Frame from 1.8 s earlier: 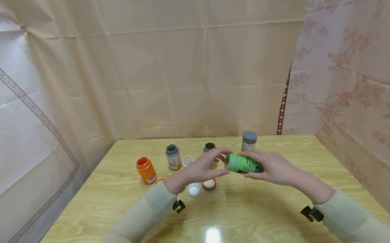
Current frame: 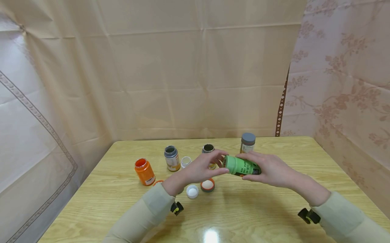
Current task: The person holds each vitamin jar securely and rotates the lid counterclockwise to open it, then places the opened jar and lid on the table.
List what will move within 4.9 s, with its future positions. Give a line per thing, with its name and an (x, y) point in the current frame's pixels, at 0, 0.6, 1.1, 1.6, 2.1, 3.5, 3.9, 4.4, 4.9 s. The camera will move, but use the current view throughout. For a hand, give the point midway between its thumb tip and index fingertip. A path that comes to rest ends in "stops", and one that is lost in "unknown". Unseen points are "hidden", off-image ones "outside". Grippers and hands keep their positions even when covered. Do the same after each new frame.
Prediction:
green vitamin jar: (246, 167) (246, 167) (246, 167) (246, 166) (245, 166) (246, 166) (247, 166) (253, 165) (265, 164)
right hand: (240, 168) (241, 167) (240, 168) (241, 168) (240, 167) (240, 168) (241, 167) (248, 165) (261, 164)

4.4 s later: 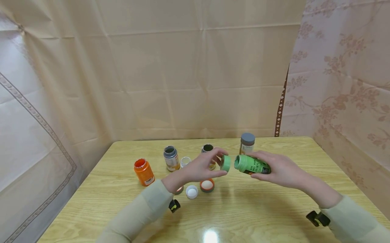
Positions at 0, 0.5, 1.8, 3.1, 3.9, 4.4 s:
green vitamin jar: (252, 165) (264, 164) (277, 163) (281, 166) stops
green lid: (225, 163) (228, 163) (251, 171) (259, 182) stops
left hand: (228, 164) (231, 164) (253, 172) (260, 183) (244, 173) (226, 166)
right hand: (248, 165) (260, 164) (274, 159) (280, 163) (281, 148) (278, 141)

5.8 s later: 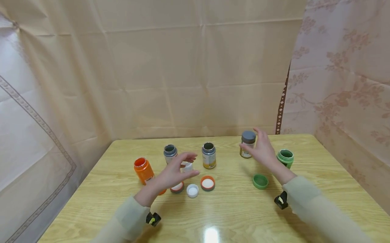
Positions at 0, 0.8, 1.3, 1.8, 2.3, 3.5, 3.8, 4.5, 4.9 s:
gray vitamin jar with white and yellow label: (247, 148) (247, 148) (247, 148) (247, 146) (247, 143) (249, 154) (249, 157) (250, 161) (249, 161)
gray lid with orange rim: (249, 136) (248, 136) (249, 136) (248, 134) (245, 129) (233, 149) (232, 154) stops
left hand: (199, 163) (192, 168) (189, 171) (191, 169) (202, 158) (231, 151) (235, 153) (236, 157) (236, 158)
right hand: (248, 136) (249, 143) (249, 144) (248, 141) (247, 138) (245, 155) (245, 158) (245, 162) (244, 163)

